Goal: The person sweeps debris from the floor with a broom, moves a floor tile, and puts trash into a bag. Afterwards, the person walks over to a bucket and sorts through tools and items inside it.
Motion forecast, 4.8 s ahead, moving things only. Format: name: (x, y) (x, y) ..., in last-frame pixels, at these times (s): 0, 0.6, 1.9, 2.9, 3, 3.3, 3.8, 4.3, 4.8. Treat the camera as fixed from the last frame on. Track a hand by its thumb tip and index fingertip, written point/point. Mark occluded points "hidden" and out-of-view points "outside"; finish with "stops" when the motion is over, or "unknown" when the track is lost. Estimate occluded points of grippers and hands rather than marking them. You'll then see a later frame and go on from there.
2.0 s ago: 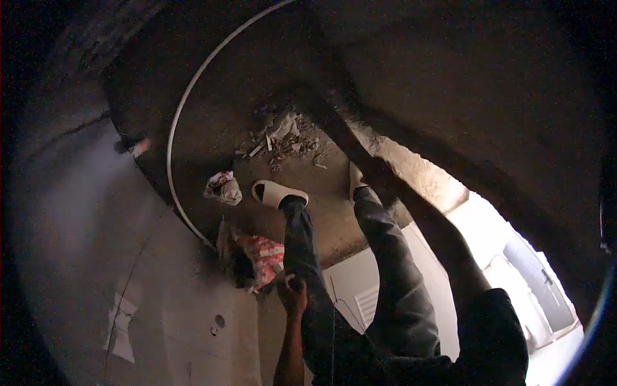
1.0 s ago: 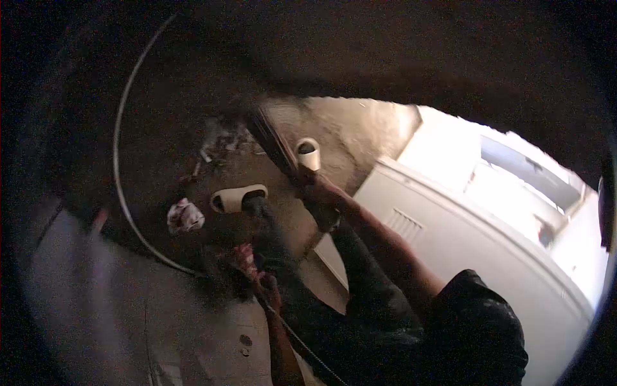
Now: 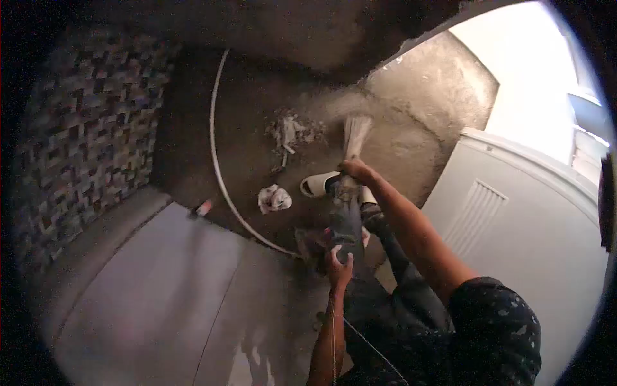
straw hand broom: (353, 154) (363, 119) (478, 101) outside outside outside outside outside outside
left hand: (348, 252)/(336, 244) (358, 131)/(346, 108) (499, 138)/(494, 114) outside outside outside outside stops
right hand: (341, 170)/(341, 168) (372, 140)/(361, 146) (475, 117)/(479, 112) outside outside outside outside outside outside

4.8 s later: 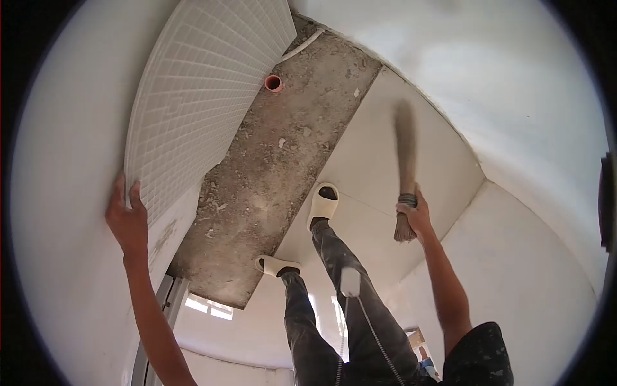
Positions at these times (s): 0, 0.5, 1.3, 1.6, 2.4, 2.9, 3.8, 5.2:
straw hand broom: (407, 169) (363, 149) (302, 170) (308, 194) (320, 192) (260, 233) (256, 253) (190, 265)
left hand: (131, 183)/(120, 173) (133, 183)/(119, 172) (145, 208)/(134, 198) (144, 234)/(135, 223) (182, 327)/(172, 325) (238, 336)/(228, 329) (281, 348)/(271, 340) (180, 283)/(169, 278)
right hand: (397, 201)/(408, 181) (365, 186)/(379, 161) (308, 215)/(309, 192) (318, 253)/(327, 231) (303, 240)/(312, 219) (263, 279)/(261, 259) (250, 292)/(259, 274) (275, 273)/(281, 264)

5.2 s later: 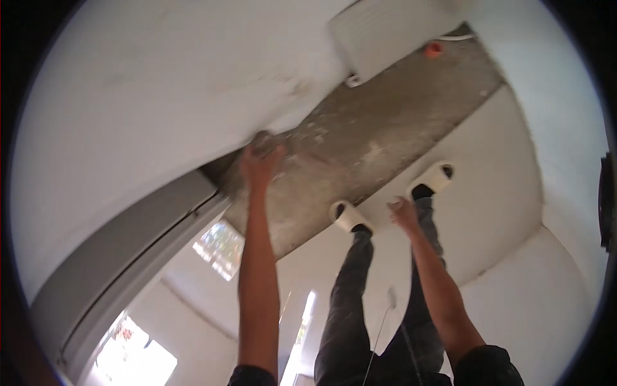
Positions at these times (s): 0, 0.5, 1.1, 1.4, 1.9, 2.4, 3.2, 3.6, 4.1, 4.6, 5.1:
straw hand broom: (284, 152) (284, 159) (295, 163) stops
large beige floor tile: (390, 34) (390, 34) (390, 34) (399, 39) (408, 66) (388, 73) (463, 101) (484, 118) (483, 131) (482, 128) (488, 133)
left hand: (282, 149)/(261, 143) (275, 130)/(257, 140) (332, 37)/(323, 47) (333, 32)/(325, 49) (324, 83)/(334, 86) (352, 88)/(357, 99) (429, 143)/(410, 174) (441, 161)/(423, 182) (440, 172)/(430, 189) (461, 177)/(443, 180) (466, 184)/(439, 178)
right hand: (385, 203)/(390, 198) (471, 134)/(472, 126) unknown

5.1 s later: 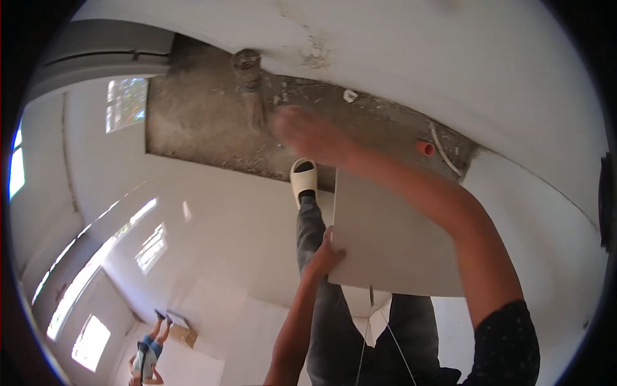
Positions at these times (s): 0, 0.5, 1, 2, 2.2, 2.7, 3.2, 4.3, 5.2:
straw hand broom: (251, 92) (251, 92) (293, 95) (445, 204) (448, 208) (458, 209) (459, 209) (452, 201) (424, 191)
large beige floor tile: (395, 236) (371, 246) (393, 249) (374, 237) (381, 237) (378, 243) (378, 243) (378, 243) (385, 240)
thin stick: hidden hidden hidden hidden hidden hidden (409, 126) (234, 81) (234, 81)
left hand: (345, 252)/(331, 228) (343, 253)/(333, 228) (343, 251)/(333, 227) (345, 256)/(337, 232) (378, 209)/(376, 187) (419, 124)/(419, 121) (407, 134)/(404, 130) (297, 136)/(288, 115) (362, 283)/(391, 269)
right hand: (302, 140)/(286, 128) (258, 101)/(245, 90) (318, 107)/(311, 99) (457, 230)/(464, 220) (460, 229)/(469, 221) (469, 231)/(477, 220) (468, 227)/(476, 217) (457, 219)/(467, 213) (454, 203)/(452, 199)

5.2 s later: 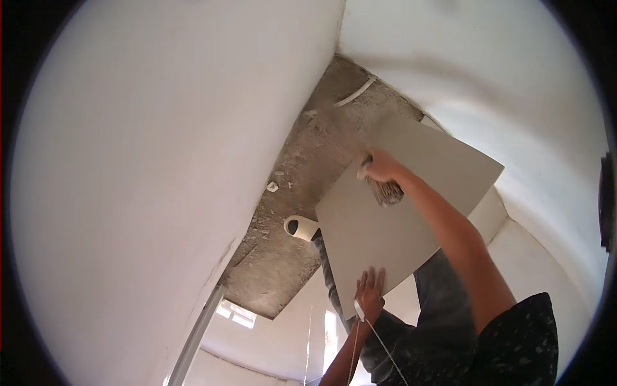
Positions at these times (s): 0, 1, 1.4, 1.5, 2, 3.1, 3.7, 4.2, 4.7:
straw hand broom: (362, 159) (335, 176) (347, 195) (337, 215) (350, 190) (319, 215) (307, 208) (290, 274) (282, 275)
large beige floor tile: (405, 207) (407, 205) (408, 207) (408, 206) (406, 201) (407, 202) (379, 198) (406, 180) (399, 172)
left hand: (377, 296)/(382, 269) (379, 293)/(383, 269) (382, 290)/(386, 267) (381, 290)/(385, 268) (380, 291)/(386, 265) (375, 292)/(376, 275) (385, 281)/(381, 272) (391, 277)/(383, 264) (404, 259)/(393, 251)
right hand: (356, 167)/(362, 153) (341, 200)/(343, 180) (341, 211)/(353, 188) (344, 235)/(351, 209) (355, 200)/(359, 194) (320, 239)/(330, 213) (310, 227)/(316, 213) (297, 282)/(300, 274) (289, 285)/(291, 276)

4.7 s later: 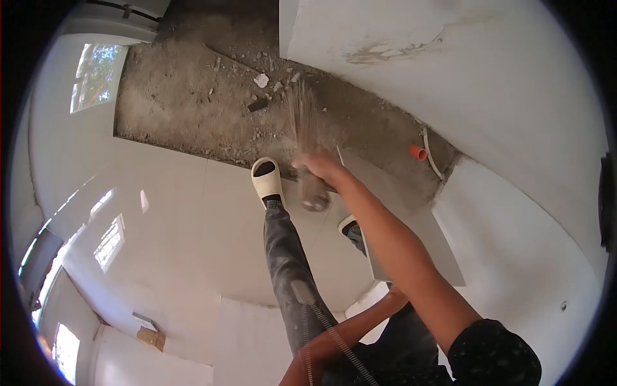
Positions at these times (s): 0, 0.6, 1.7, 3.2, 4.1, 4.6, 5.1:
straw hand broom: (307, 145) (299, 147) (377, 151) (310, 164) (272, 143) (198, 115) (198, 115)
large beige floor tile: (405, 222) (402, 226) (392, 214) (394, 215) (401, 237) (401, 223) (427, 236)
left hand: (419, 276)/(423, 264) (424, 274)/(424, 262) (424, 274)/(424, 272) (420, 288)/(421, 281) (426, 267)/(426, 263) (421, 273)/(419, 272) (411, 263)/(411, 262)
right hand: (301, 164)/(304, 158) (278, 160)/(284, 158) (365, 174)/(365, 153) (267, 161)/(274, 157) (266, 174)/(266, 141) (384, 190)/(384, 172) (471, 263)/(470, 269)

